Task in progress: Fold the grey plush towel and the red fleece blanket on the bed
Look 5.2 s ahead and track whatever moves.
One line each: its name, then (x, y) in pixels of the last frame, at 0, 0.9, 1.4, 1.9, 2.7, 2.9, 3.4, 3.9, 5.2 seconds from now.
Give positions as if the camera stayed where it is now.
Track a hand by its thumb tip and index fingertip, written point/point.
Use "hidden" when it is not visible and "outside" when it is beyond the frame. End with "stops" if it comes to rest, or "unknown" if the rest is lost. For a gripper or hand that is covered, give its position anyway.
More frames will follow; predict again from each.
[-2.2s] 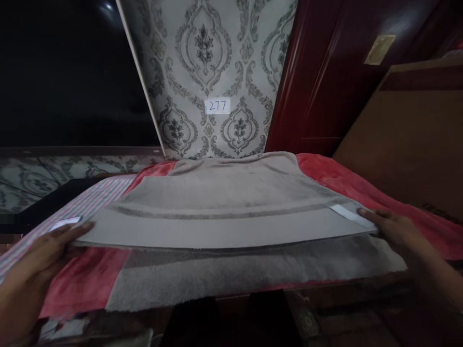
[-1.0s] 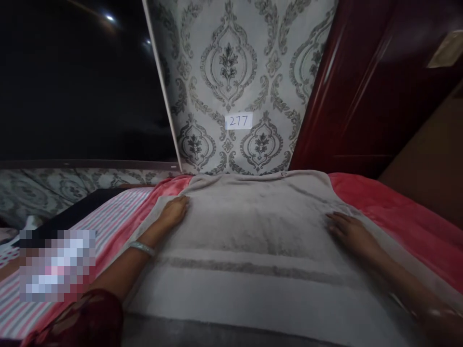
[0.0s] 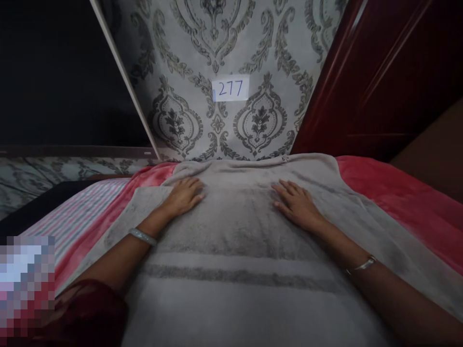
grey plush towel: (237, 236) (261, 248) (254, 257) (301, 271) (261, 250) (261, 245) (265, 256) (273, 257) (264, 254)
left hand: (201, 199)/(202, 190) (104, 260)/(108, 240) (96, 253)/(97, 252) (275, 234)/(268, 216) (197, 214)/(194, 203) (202, 219)/(199, 204) (198, 218)/(200, 206) (200, 221)/(196, 204) (200, 223)/(203, 208)

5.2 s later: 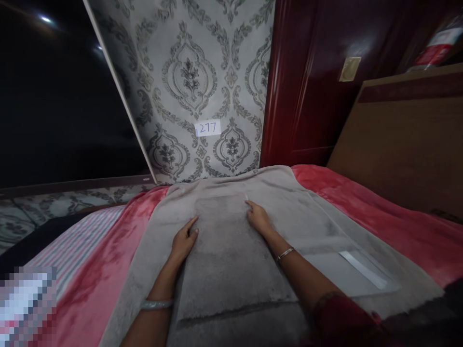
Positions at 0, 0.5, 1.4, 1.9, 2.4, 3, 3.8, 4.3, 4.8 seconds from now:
grey plush towel: (250, 246) (248, 245) (253, 232) (255, 236) (245, 239) (230, 238) (235, 243) (236, 242) (230, 243)
left hand: (196, 229)/(197, 217) (197, 229)/(198, 218) (196, 218)/(193, 211) (254, 226)/(253, 211) (216, 196)/(229, 203) (212, 201)/(212, 197) (204, 251)/(202, 226) (203, 263)/(206, 238) unknown
right hand: (248, 210)/(245, 200) (244, 203)/(241, 196) (338, 232)/(338, 220) (338, 229)/(327, 225) (230, 231)/(217, 215) (205, 241)/(198, 235) (273, 254)/(269, 236) (272, 254)/(268, 234) (254, 253)/(251, 234)

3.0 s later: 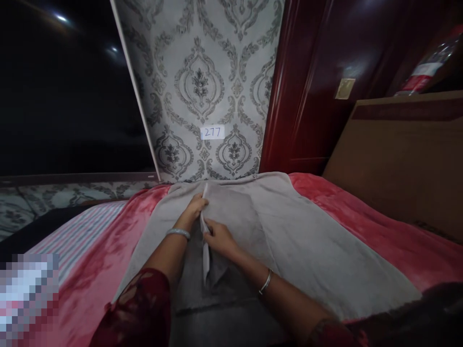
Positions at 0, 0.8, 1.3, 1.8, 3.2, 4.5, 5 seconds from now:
left hand: (212, 201)/(212, 197) (203, 246)/(202, 224) (202, 257)/(206, 235) unknown
right hand: (205, 237)/(198, 232) (268, 253)/(265, 237) (267, 253)/(264, 235) (250, 252)/(248, 234) (224, 236)/(221, 220) (234, 234)/(231, 219) (227, 256)/(220, 237)

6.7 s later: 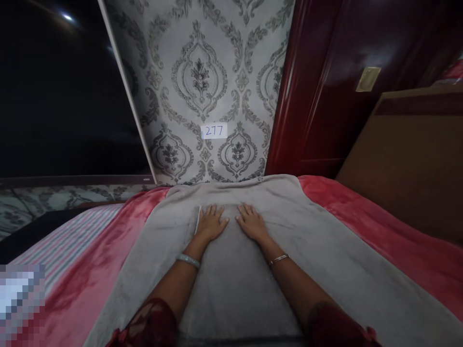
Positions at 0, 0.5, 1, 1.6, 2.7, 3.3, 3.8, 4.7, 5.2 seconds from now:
grey plush towel: (229, 258) (232, 259) (230, 260) (232, 270) (227, 266) (230, 262) (228, 264) (233, 260) (231, 260)
left hand: (226, 219)/(222, 208) (206, 231)/(206, 219) (209, 282)/(212, 254) (215, 343)/(222, 296) outside/(210, 322) (219, 234)/(221, 219) (229, 228)/(230, 219) (249, 216)/(252, 210) (206, 231)/(193, 215)
right hand: (237, 217)/(238, 206) (246, 233)/(245, 220) (245, 298)/(236, 268) (215, 245)/(209, 225) (180, 279)/(173, 260) (221, 289)/(212, 260) (257, 319)/(237, 283) outside/(251, 339) (270, 311)/(257, 285)

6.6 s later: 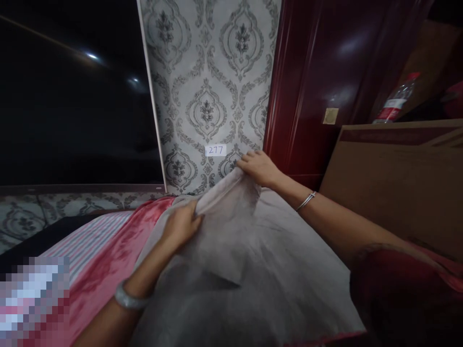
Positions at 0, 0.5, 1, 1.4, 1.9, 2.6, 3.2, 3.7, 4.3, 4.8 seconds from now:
grey plush towel: (224, 222) (228, 265) (229, 265) (229, 270) (222, 269) (223, 267) stops
left hand: (199, 218)/(198, 211) (176, 296)/(193, 290) (224, 239)/(227, 226) (232, 241)/(228, 229) (202, 240)/(199, 228) (202, 239)/(199, 227) (255, 295)/(249, 264) (194, 279)/(191, 261) (242, 270)/(245, 252) (244, 234)/(243, 225)
right hand: (242, 167)/(240, 169) (290, 293)/(271, 284) (253, 227)/(251, 213) (242, 242)/(241, 230) (257, 238)/(256, 226) (284, 267)/(282, 259) (256, 267)/(251, 250) (254, 273)/(251, 253) (270, 267)/(266, 248) (270, 272)/(267, 252)

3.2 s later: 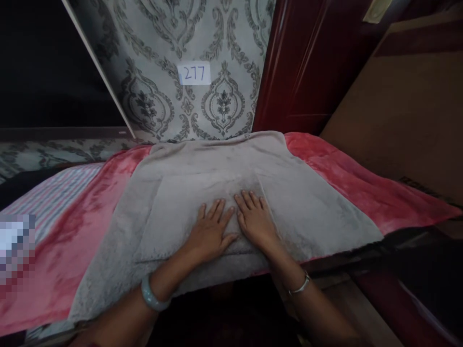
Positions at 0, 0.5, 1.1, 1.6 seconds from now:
left hand: (235, 235)/(232, 210) (174, 227)/(171, 211) (223, 216)/(228, 199) (228, 182)/(228, 173)
right hand: (238, 212)/(234, 197) (235, 217)/(234, 200) (253, 211)/(250, 194) (252, 215)/(251, 198)

